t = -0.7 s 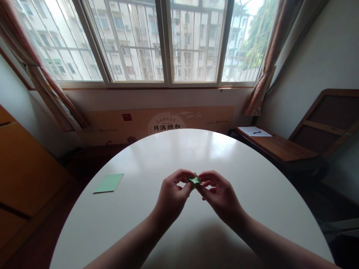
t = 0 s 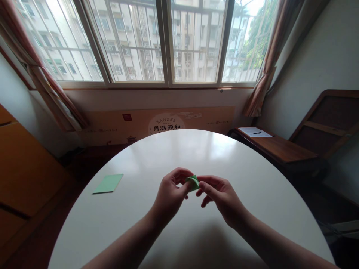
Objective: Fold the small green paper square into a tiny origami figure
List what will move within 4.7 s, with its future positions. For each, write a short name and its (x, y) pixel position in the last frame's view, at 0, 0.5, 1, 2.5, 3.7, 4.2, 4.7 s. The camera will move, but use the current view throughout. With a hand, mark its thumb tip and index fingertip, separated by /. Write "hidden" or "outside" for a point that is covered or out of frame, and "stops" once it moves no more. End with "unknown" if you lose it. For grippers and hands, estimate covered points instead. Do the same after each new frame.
left hand: (197, 180)/(193, 179) (198, 181)/(195, 182) (197, 182)/(195, 181) (195, 177)/(193, 186) (198, 181)/(195, 177) (196, 183)/(197, 178) (189, 186)/(198, 184)
right hand: (198, 184)/(193, 180) (199, 183)/(195, 179) (198, 183)/(194, 182) (197, 185)/(194, 182) (201, 182)/(197, 176) (196, 189)/(195, 176) (194, 190)/(194, 172)

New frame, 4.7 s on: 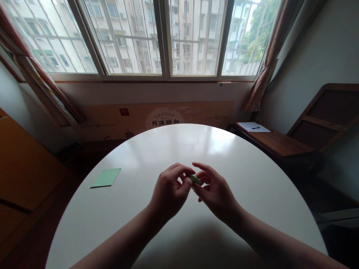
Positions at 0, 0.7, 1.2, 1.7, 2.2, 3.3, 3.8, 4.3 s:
left hand: (187, 179)/(195, 177) (195, 177)/(195, 176) (194, 176)/(195, 172) (192, 175)/(191, 176) (187, 176)/(191, 172) (191, 175)/(192, 177) (193, 177)/(193, 181) (195, 178)/(194, 183)
right hand: (191, 183)/(191, 165) (193, 186)/(193, 163) (193, 186)/(193, 164) (195, 187)/(195, 170) (196, 187)/(194, 176) (194, 180)/(194, 178) (194, 179)/(194, 176) (196, 178)/(194, 181)

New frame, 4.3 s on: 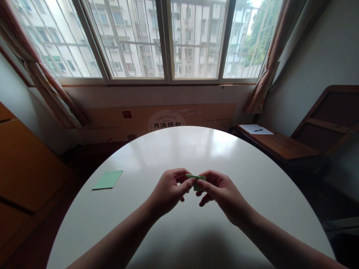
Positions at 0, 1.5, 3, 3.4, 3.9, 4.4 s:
folded green origami paper: (197, 182) (193, 181) (198, 183) (196, 184) (197, 186) (196, 192)
left hand: (197, 182)/(196, 186) (195, 176)/(190, 185) (198, 180)/(195, 178) (198, 180)/(193, 180) (195, 181)/(194, 181) (196, 181)/(197, 182)
right hand: (198, 182)/(196, 184) (196, 186)/(198, 193) (201, 177)/(199, 178) (199, 178)/(199, 179) (196, 182)/(198, 183) (196, 187)/(198, 183)

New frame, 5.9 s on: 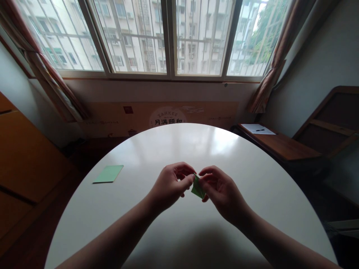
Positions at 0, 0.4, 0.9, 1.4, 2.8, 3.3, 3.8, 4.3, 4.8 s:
folded green origami paper: (198, 188) (198, 187) (200, 188) (200, 186) stops
left hand: (194, 178)/(196, 178) (194, 177)/(196, 178) (198, 174)/(198, 175) (198, 174)/(200, 175) (193, 181)/(193, 185) (194, 176)/(193, 182) (189, 172)/(191, 178) (190, 172)/(191, 179) (193, 176)/(194, 182)

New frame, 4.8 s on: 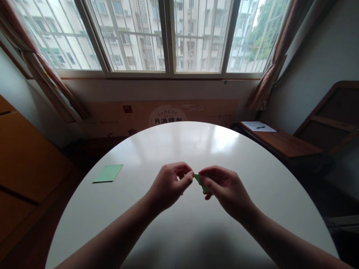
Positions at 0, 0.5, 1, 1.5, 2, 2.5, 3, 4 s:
folded green origami paper: (201, 182) (206, 173) (201, 178) (198, 177) (198, 179) (200, 182) (199, 184) (199, 190)
left hand: (193, 174)/(194, 181) (199, 176)/(199, 181) (200, 179)/(200, 182) (193, 177)/(197, 173) (194, 179)/(197, 176) (199, 177)/(199, 173) (201, 178)/(199, 181) (200, 181)/(201, 184)
right hand: (200, 177)/(199, 178) (206, 169)/(205, 164) (203, 172)/(200, 174) (202, 172)/(199, 174) (201, 175)/(201, 178) (203, 177)/(206, 181) (200, 176)/(201, 182) (199, 179)/(203, 185)

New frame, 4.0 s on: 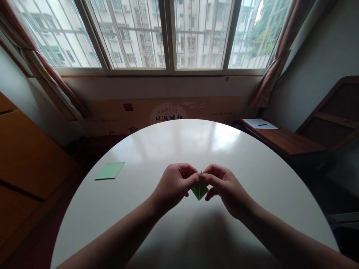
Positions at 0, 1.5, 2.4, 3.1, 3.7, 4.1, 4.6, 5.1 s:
folded green origami paper: (200, 187) (198, 178) (201, 175) (204, 183) (199, 168) (200, 173) (202, 178) (202, 179)
left hand: (201, 177)/(202, 181) (195, 167)/(193, 172) (201, 172)/(199, 177) (204, 179)/(203, 183) (197, 169)/(195, 173) (203, 175)/(198, 182) (202, 174)/(199, 180) (202, 174)/(199, 179)
right hand: (200, 176)/(204, 181) (196, 181)/(197, 184) (199, 176)/(201, 182) (201, 178)/(205, 182) (201, 172)/(201, 175) (205, 168)/(203, 175) (201, 177)/(207, 182) (201, 173)/(204, 178)

